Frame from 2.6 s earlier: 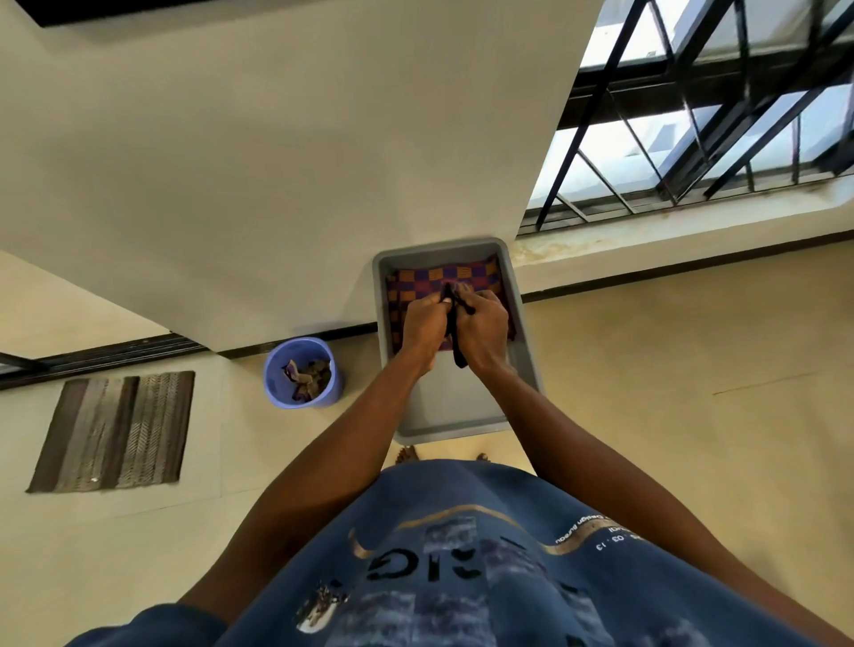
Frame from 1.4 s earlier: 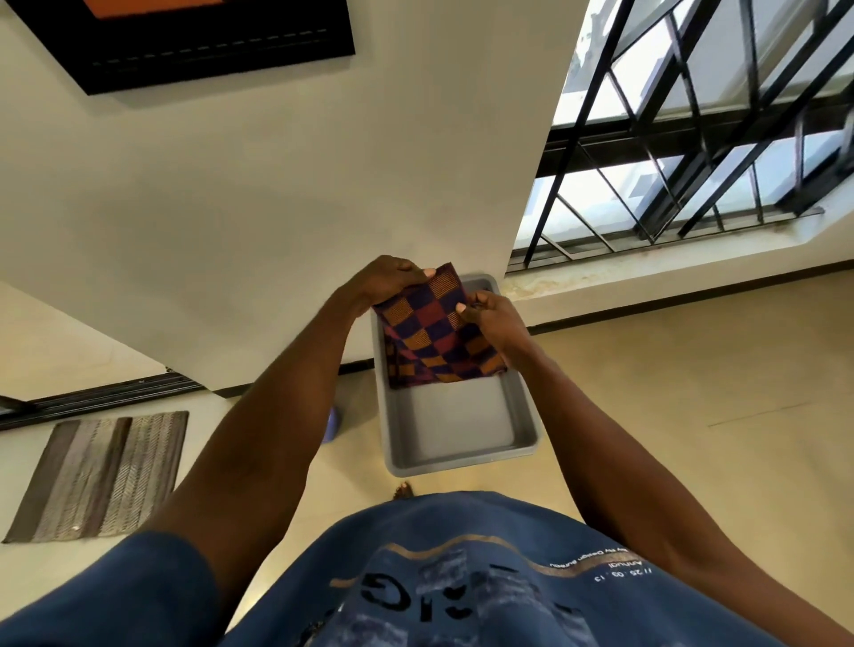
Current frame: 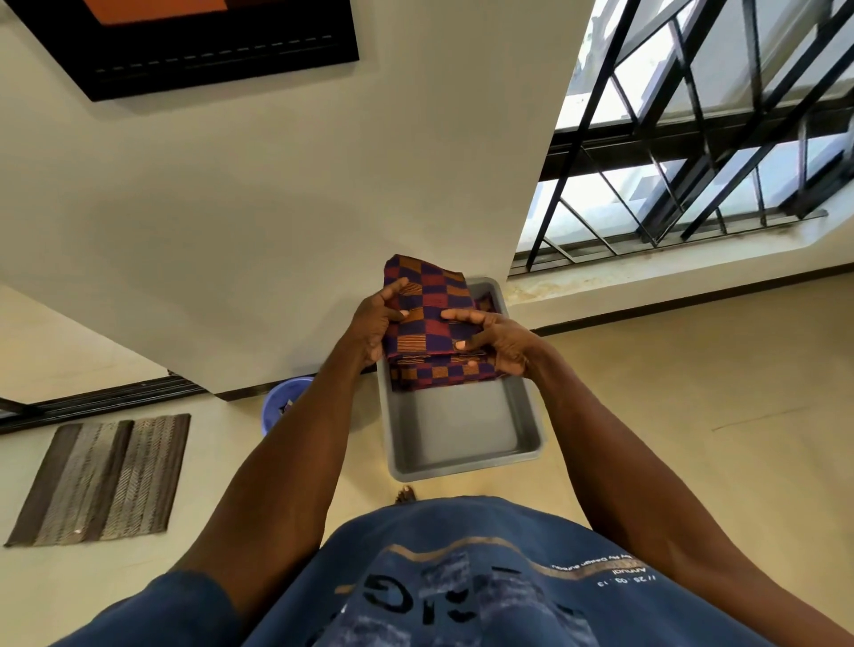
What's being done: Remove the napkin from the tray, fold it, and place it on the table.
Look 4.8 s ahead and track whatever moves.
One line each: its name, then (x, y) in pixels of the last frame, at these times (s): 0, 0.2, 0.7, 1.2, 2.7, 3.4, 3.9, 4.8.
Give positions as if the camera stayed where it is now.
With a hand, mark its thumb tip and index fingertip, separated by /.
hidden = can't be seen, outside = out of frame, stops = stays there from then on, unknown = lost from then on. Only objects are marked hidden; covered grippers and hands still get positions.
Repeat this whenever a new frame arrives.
purple and orange checkered napkin: (427, 310) (434, 312) (447, 333) (449, 334) (531, 318) (616, 515) outside outside
left hand: (409, 321)/(409, 284) (417, 325)/(417, 284) (417, 319)/(414, 297) (417, 316)/(413, 301) (518, 351)/(491, 305) (615, 472)/(614, 487) outside outside
right hand: (458, 347)/(442, 319) (453, 323)/(449, 297) (470, 324)/(476, 302) (479, 316)/(479, 300) (552, 328)/(553, 325) (663, 533)/(651, 523) outside unknown

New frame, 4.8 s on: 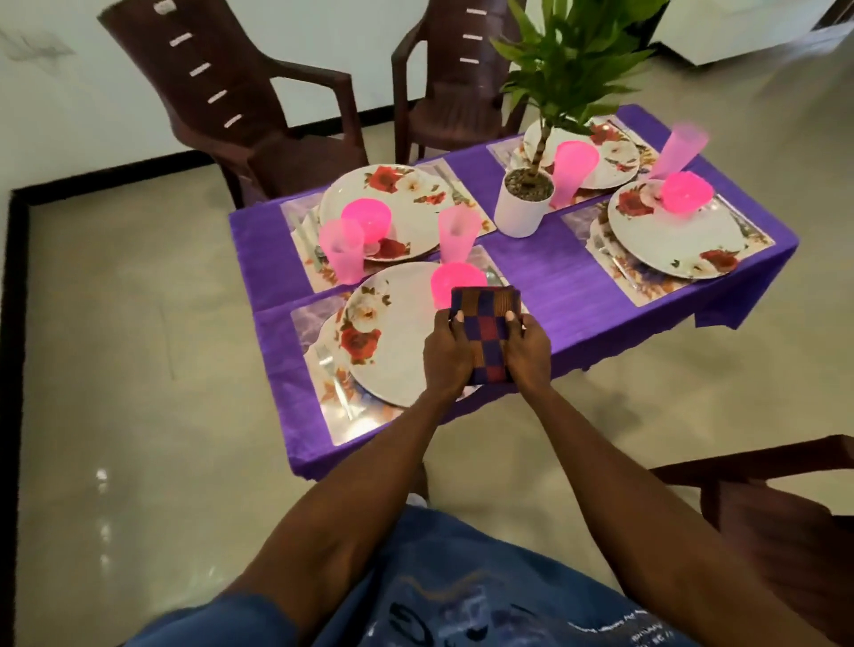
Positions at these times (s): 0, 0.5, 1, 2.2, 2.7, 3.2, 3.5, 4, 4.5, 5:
purple and orange checkered napkin: (486, 334) (528, 278) (511, 261) (519, 269) stops
left hand: (456, 316)/(460, 319) (515, 258)/(515, 258) (517, 241)/(510, 239) (541, 305)/(528, 290) (535, 311)/(518, 294) (536, 291)/(525, 259) (536, 293)/(523, 271) (536, 295)/(522, 266) (512, 321)/(497, 321) (336, 578)/(310, 581)
right hand: (513, 311)/(506, 322) (555, 249)/(550, 265) (539, 249)/(547, 243) (546, 266)/(542, 256) (545, 271)/(536, 262) (549, 270)/(536, 259) (549, 274)/(532, 263) (553, 267)/(540, 252) (519, 305)/(512, 312) (356, 516)/(345, 510)

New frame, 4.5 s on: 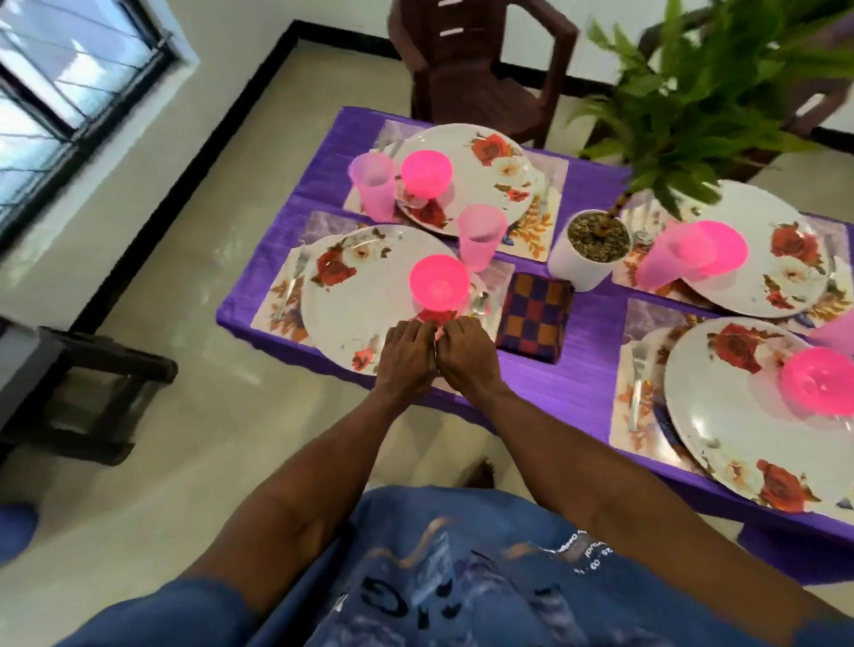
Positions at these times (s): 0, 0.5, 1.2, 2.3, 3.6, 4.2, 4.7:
left hand: (436, 343)/(433, 334) (165, 402)/(157, 389) outside outside outside outside outside
right hand: (447, 333)/(445, 337) (208, 377)/(211, 368) outside/(3, 362) outside outside outside outside

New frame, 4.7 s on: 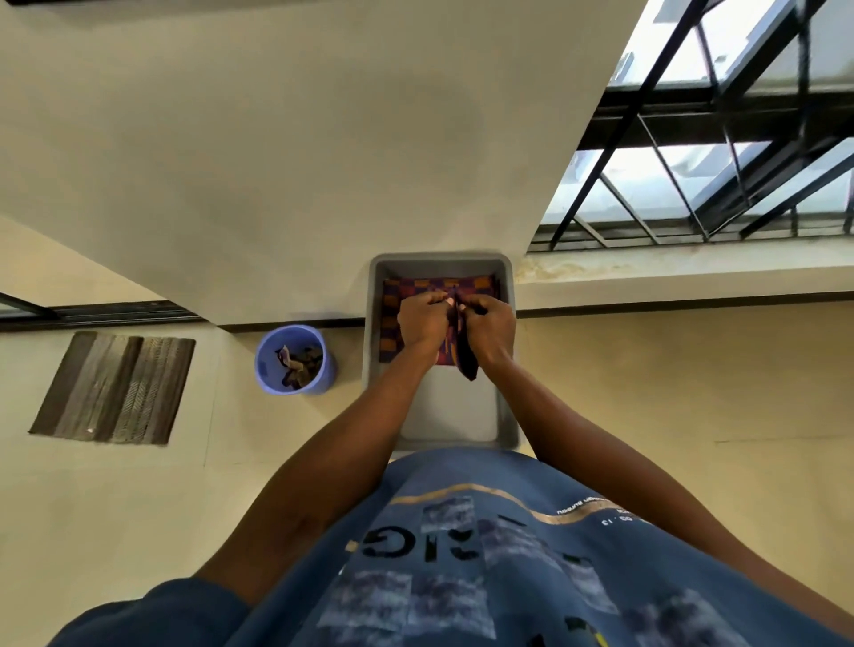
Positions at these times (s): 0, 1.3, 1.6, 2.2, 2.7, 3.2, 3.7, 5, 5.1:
purple and orange checkered napkin: (462, 336) (429, 286) (450, 281) (427, 246) (447, 278) (448, 276) (446, 274) (496, 286) (512, 287)
left hand: (451, 301)/(453, 296) (391, 247)/(392, 245) (410, 243)/(403, 244) (375, 174)/(374, 179) (414, 255)/(421, 235) (417, 273)/(426, 241) (414, 260)/(410, 231) (480, 304)/(486, 282) (495, 307)/(502, 284)
right hand: (468, 307)/(458, 303) (467, 277)/(474, 279) (483, 228)/(495, 221) (457, 258)/(448, 244) (478, 255)/(474, 236) (473, 271)/(468, 251) (480, 264)/(484, 253) (522, 294)/(532, 281) (542, 298)/(553, 294)

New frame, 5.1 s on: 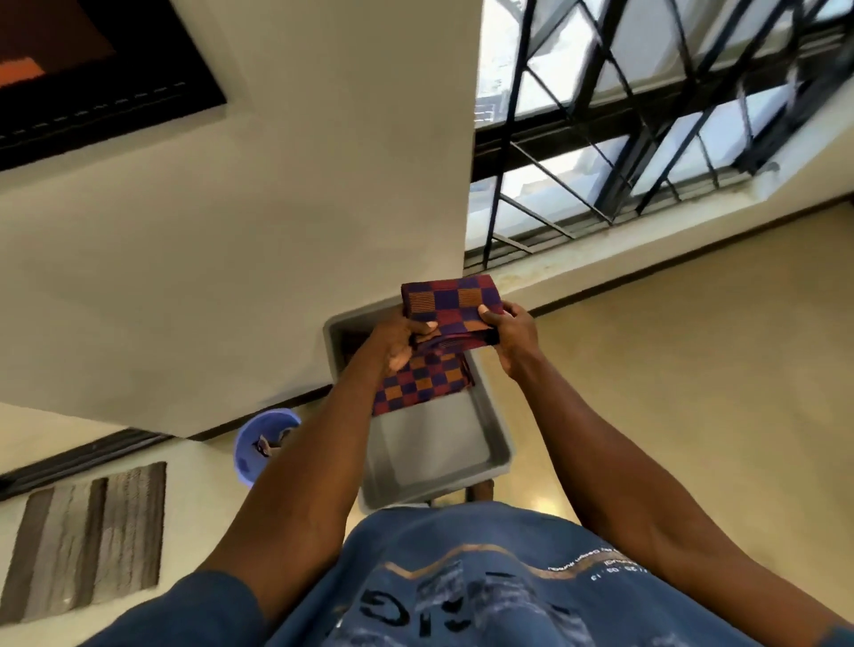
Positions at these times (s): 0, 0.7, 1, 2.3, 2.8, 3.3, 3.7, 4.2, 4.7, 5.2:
purple and orange checkered napkin: (451, 311) (592, 495) (670, 640) outside hidden hidden hidden hidden hidden hidden
left hand: (440, 332)/(439, 311) (576, 478)/(577, 491) outside/(678, 642) unknown
right hand: (478, 312)/(487, 306) (631, 528)/(618, 513) outside unknown

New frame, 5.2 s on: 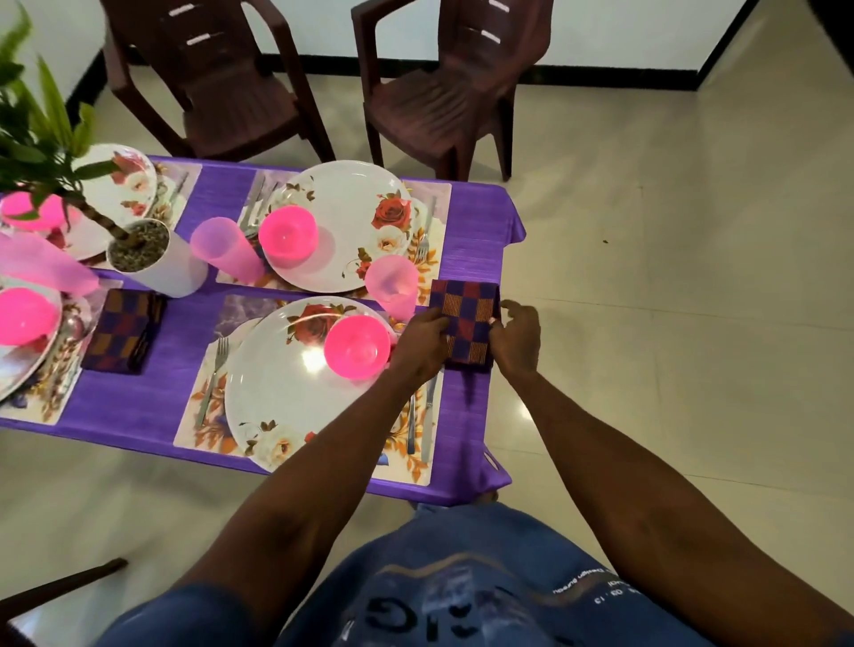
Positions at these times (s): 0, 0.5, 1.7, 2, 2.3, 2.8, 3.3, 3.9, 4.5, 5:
left hand: (454, 333)/(455, 326) (449, 346)/(449, 332) (425, 420)/(422, 394) (414, 431)/(408, 405) (307, 431)/(309, 432) (59, 542)/(69, 542) outside outside outside outside
right hand: (493, 316)/(502, 305) (476, 323)/(482, 315) (461, 377)/(459, 363) (445, 394)/(441, 381) (321, 415)/(328, 416) (71, 503)/(73, 498) outside outside outside outside

